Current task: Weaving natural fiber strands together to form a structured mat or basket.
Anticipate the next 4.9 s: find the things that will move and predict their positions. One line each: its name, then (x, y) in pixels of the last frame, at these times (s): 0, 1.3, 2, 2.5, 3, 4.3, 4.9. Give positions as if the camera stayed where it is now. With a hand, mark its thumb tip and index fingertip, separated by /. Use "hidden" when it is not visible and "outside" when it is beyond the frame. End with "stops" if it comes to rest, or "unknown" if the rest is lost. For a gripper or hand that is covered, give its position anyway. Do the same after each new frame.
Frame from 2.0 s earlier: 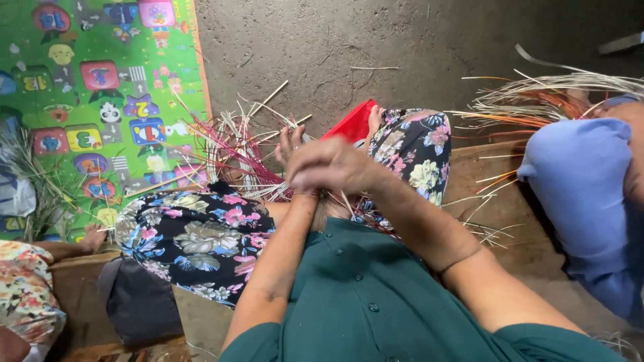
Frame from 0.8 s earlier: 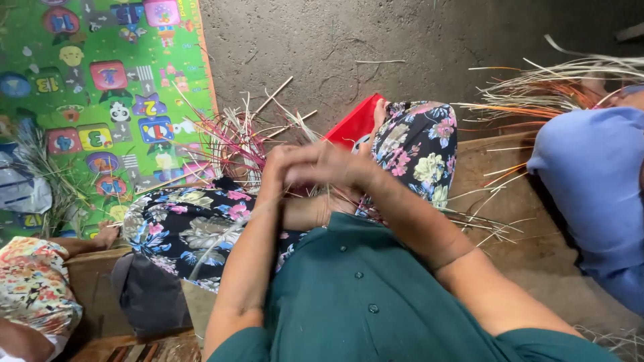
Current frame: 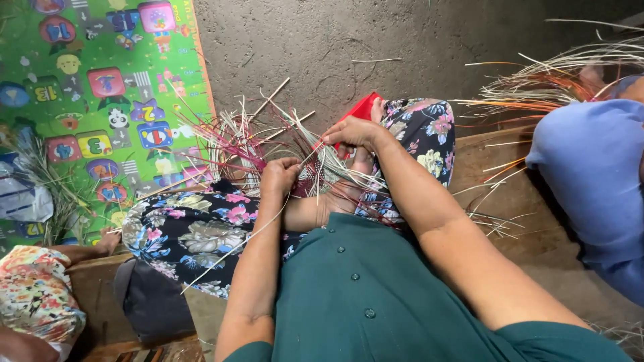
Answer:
left hand: (301, 170)/(302, 163) (122, 177)/(111, 175) (115, 220)/(110, 225) (296, 160)/(288, 150) (302, 161)/(298, 149) (304, 161)/(298, 155) (306, 161)/(294, 148)
right hand: (328, 141)/(326, 138) (321, 136)/(321, 137) (331, 133)/(330, 133) (320, 162)/(313, 158) (279, 67)/(278, 80) (306, 161)/(310, 155) (312, 166)/(314, 161)

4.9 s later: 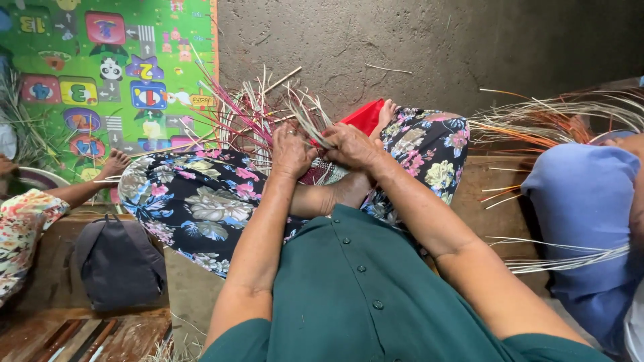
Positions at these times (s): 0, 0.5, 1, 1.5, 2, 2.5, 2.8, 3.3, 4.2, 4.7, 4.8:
right hand: (324, 156)/(326, 152) (324, 150)/(326, 143) (324, 147)/(331, 144) (325, 154)/(329, 148) (323, 144)/(329, 142) (326, 141)/(332, 140) (326, 147)/(329, 144) (330, 149)/(330, 145) (324, 145)/(328, 143) (319, 131)/(323, 128) (320, 134)/(327, 132)

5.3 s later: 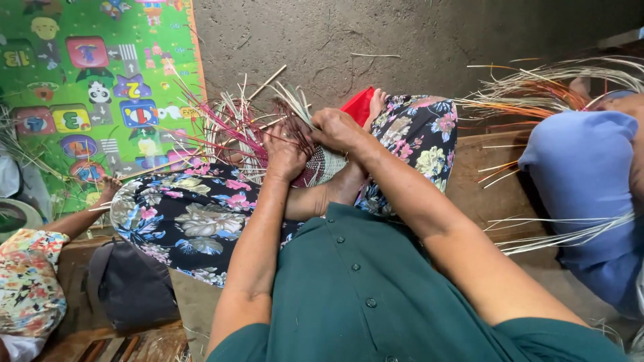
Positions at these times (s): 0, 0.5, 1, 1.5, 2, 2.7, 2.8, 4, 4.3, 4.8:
left hand: (312, 148)/(301, 142) (303, 148)/(301, 137) (306, 152)/(303, 137) (308, 148)/(304, 140) (308, 147)/(306, 141) (304, 150)/(306, 140) (303, 149)/(305, 142) (312, 151)/(306, 154) (304, 149)/(302, 148) (306, 152)/(301, 154)
right hand: (310, 138)/(317, 135) (312, 142)/(317, 139) (308, 132)/(312, 129) (321, 153)/(326, 148) (315, 147)/(323, 142) (318, 139)/(325, 136) (318, 140)/(323, 137) (320, 139)/(326, 136) (320, 138)/(325, 137) (316, 132)/(314, 130)

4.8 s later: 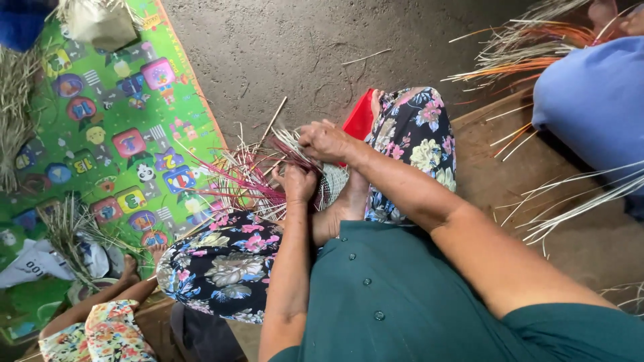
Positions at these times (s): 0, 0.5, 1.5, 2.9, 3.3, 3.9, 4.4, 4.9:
partly woven maroon and cream fiber piece: (319, 177) (318, 179) (315, 179) (316, 179) (317, 178) (308, 178) (302, 192) (301, 192)
left hand: (312, 172)/(309, 174) (305, 170)/(303, 173) (306, 169)/(303, 173) (307, 165)/(304, 170) (312, 164)/(306, 161) (314, 159)/(307, 152) (235, 122)/(237, 134) (196, 111)/(169, 118)
right hand: (308, 153)/(308, 151) (322, 162)/(319, 160) (322, 155)/(318, 156) (318, 149)/(315, 156) (300, 144)/(301, 142) (275, 153)/(267, 148) (381, 184)/(369, 221) (456, 210)/(464, 209)

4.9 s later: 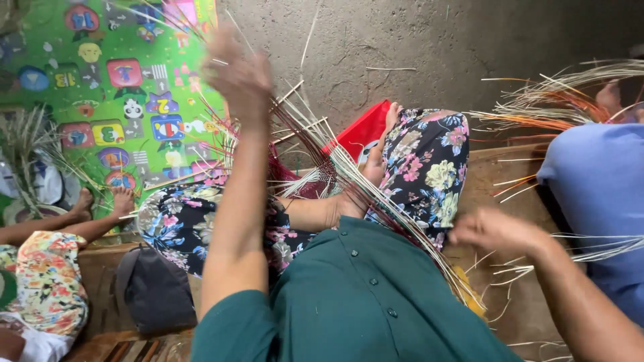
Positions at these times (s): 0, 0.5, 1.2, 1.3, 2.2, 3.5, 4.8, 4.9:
left hand: (252, 45)/(224, 38) (324, 130)/(320, 128) (344, 164)/(355, 157) (340, 158)/(349, 151) (341, 142)/(334, 134) (340, 139)/(334, 140) (331, 144)/(323, 143) (329, 143)/(317, 143)
right hand: (453, 241)/(457, 243) (336, 140)/(335, 138) (375, 83)/(375, 81) (417, 63)/(421, 58) (333, 144)/(335, 145) (298, 150)/(293, 153) (334, 137)/(338, 145) (324, 144)/(331, 148)

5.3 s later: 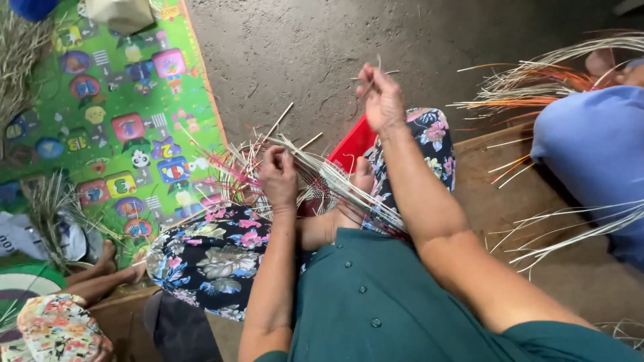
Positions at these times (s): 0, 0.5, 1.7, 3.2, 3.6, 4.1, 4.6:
left hand: (290, 156)/(287, 151) (302, 189)/(301, 188) (279, 165)/(286, 172) (317, 222)/(318, 220) (196, 218)/(187, 213) (148, 259)/(136, 255) (135, 269)/(136, 264)
right hand: (369, 79)/(362, 80) (312, 156)/(309, 155) (316, 162)/(316, 164) (306, 178)/(315, 157) (314, 157)/(314, 158) (308, 154)/(309, 153) (308, 158)/(308, 157)

